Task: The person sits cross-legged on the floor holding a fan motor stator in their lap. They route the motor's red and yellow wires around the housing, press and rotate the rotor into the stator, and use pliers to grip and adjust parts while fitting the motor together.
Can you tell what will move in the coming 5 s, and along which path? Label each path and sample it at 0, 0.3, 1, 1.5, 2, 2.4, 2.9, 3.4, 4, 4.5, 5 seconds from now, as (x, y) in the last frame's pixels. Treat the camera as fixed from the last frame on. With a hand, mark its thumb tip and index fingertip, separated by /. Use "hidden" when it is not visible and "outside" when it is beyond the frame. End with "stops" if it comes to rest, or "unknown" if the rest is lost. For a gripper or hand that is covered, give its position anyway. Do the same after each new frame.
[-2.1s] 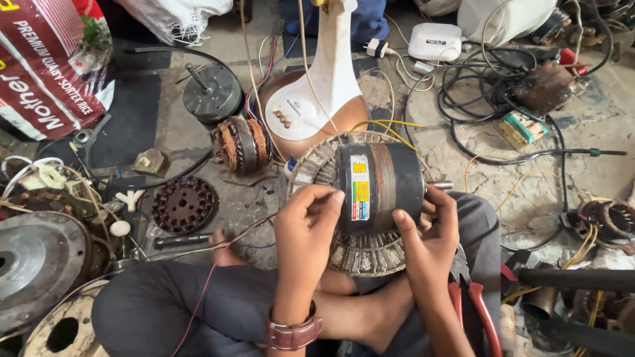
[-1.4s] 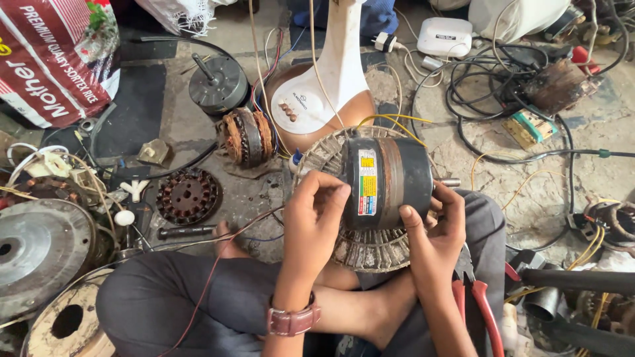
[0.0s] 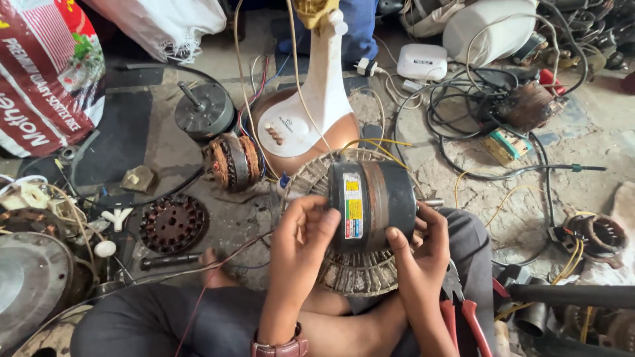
left hand: (331, 215)/(330, 213) (334, 219)/(328, 213) (333, 203)/(327, 222) (330, 212)/(326, 239) (328, 208)/(328, 232) (330, 220)/(326, 213) (335, 216)/(330, 219) (334, 203)/(327, 223) (331, 212)/(326, 220) (420, 258)/(406, 256) (347, 243)/(322, 155)
right hand: (390, 229)/(414, 206) (390, 229)/(414, 206) (390, 230)/(414, 206) (388, 230)/(413, 206) (384, 230)/(409, 208) (386, 230)/(409, 209) (390, 229)/(412, 210) (391, 228)/(412, 209) (390, 233)/(411, 213) (434, 163)/(406, 168) (429, 207)/(411, 184)

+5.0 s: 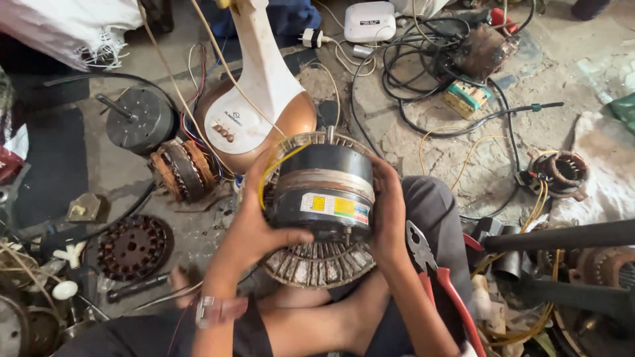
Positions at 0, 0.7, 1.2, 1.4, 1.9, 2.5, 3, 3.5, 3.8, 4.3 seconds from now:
black fan motor with yellow wires: (323, 193) (336, 185) (335, 186) (329, 186) (323, 185) (325, 187) (319, 188) (331, 180) (336, 182) (337, 182)
red-handled pliers: (431, 271) (431, 271) (431, 271) (431, 271) (431, 271) (431, 271) (431, 271) (483, 273) (443, 281) (442, 245)
left hand: (310, 239)/(268, 150) (346, 224)/(298, 156) (345, 237)/(337, 126) (339, 231)/(325, 137) (333, 230)/(303, 141) (339, 228)/(306, 141) (339, 227)/(297, 132) (364, 205)/(336, 121) (369, 202)/(351, 141) (370, 199)/(357, 140)
right hand: (389, 183)/(370, 160) (393, 185)/(384, 161) (402, 190)/(388, 147) (398, 181)/(378, 167) (376, 167)/(358, 160) (381, 166)/(360, 157) (386, 226)/(403, 202) (479, 302)/(455, 273) (446, 333)/(424, 288) (441, 266)/(461, 224)

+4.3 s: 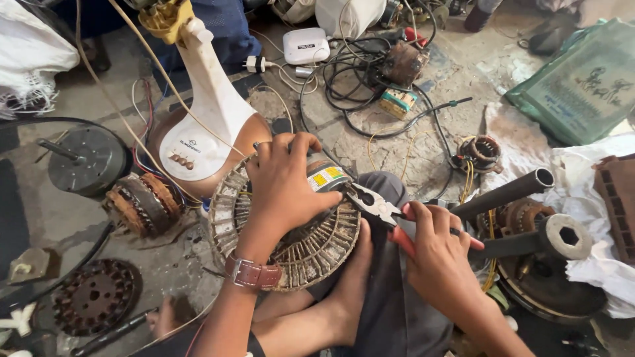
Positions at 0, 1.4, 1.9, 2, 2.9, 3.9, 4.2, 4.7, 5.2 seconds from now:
black fan motor with yellow wires: (303, 185) (305, 191) (299, 188) (294, 194) (297, 197) (293, 194) (289, 190) (292, 191) (306, 188)
red-handled pliers: (401, 223) (408, 267) (396, 279) stops
left hand: (334, 196)/(314, 146) (302, 153)/(287, 131) (264, 157)/(278, 147) (267, 152)/(279, 142) (272, 142)/(276, 148) (270, 137)/(276, 140) (271, 135)/(276, 136) (274, 137)/(281, 145) (295, 148)/(295, 145)
right hand: (405, 244)/(413, 204) (415, 303)/(405, 270) (327, 241)/(308, 151) (314, 231)/(268, 149) (317, 229)/(272, 154) (323, 231)/(275, 153) (325, 224)/(278, 150) (325, 223)/(280, 149) (377, 231)/(375, 187)

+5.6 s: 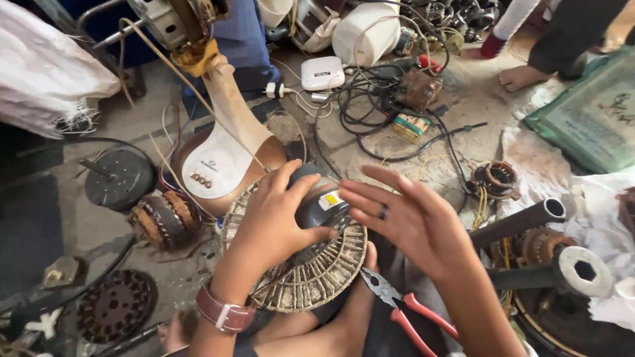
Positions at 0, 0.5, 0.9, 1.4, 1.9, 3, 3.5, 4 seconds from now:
red-handled pliers: (401, 305) (397, 310) (414, 285) (351, 271) (397, 291) (409, 249) (398, 262) (406, 245)
left hand: (334, 238)/(315, 175) (343, 221)/(312, 156) (332, 233)/(316, 158) (318, 249)/(312, 149) (327, 239)/(305, 157) (342, 211)/(322, 161) stops
right hand: (398, 184)/(359, 178) (407, 347)/(412, 301) (396, 318)/(386, 298) (338, 295)/(333, 281) (381, 325)/(371, 290) (414, 272)/(417, 237) (419, 310)/(386, 261) (418, 276)/(404, 215)

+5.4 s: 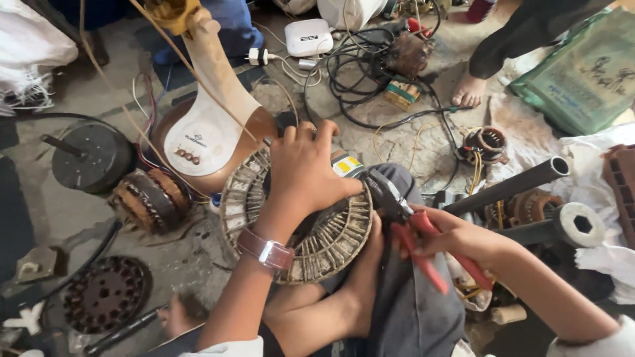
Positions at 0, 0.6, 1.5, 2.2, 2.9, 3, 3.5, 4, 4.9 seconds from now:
red-handled pliers: (408, 219) (429, 274) (426, 269) stops
left hand: (354, 183)/(332, 131) (320, 243)/(265, 180) (273, 206)/(257, 174) (284, 214)/(283, 201) (288, 210)/(284, 206) (288, 209)/(283, 207) (307, 235)/(295, 227) (318, 246)/(270, 207) (345, 192)/(260, 202)
right hand: (417, 251)/(396, 217) (423, 285)/(421, 238) (344, 194)/(359, 164) (334, 171)/(338, 122) (328, 170)/(335, 122) (327, 171)/(333, 122) (324, 174)/(322, 123) (310, 163)/(316, 124) (346, 182)/(332, 134)

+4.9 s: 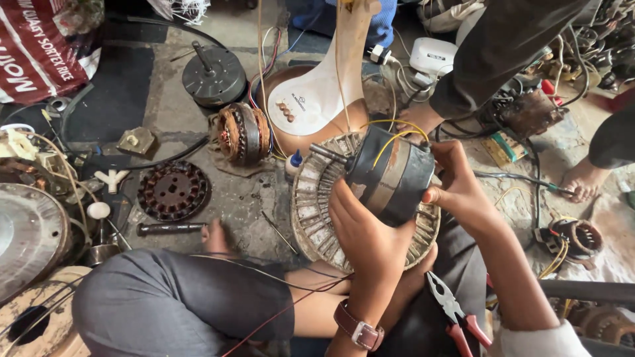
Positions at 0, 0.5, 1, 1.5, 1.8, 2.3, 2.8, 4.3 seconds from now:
black fan motor with yellow wires: (391, 176) (386, 179) (379, 180) (387, 180) (395, 177) stops
red-handled pliers: (460, 322) (460, 322) (460, 322) (460, 322) (460, 322) (513, 320) (488, 262) (368, 136)
left hand: (419, 207)/(340, 176) (398, 214)/(337, 161) (393, 217)/(333, 160) (404, 213)/(338, 160) (417, 209)/(344, 169) (408, 218)/(341, 170) (406, 224)/(340, 179) (412, 219)/(347, 179)
right hand: (426, 199)/(427, 150) (426, 214)/(377, 138) (423, 200)/(351, 139) (432, 192)/(375, 134) (468, 324)/(495, 285) (480, 341)/(494, 317) (488, 303)/(465, 273) (430, 124)/(384, 116)

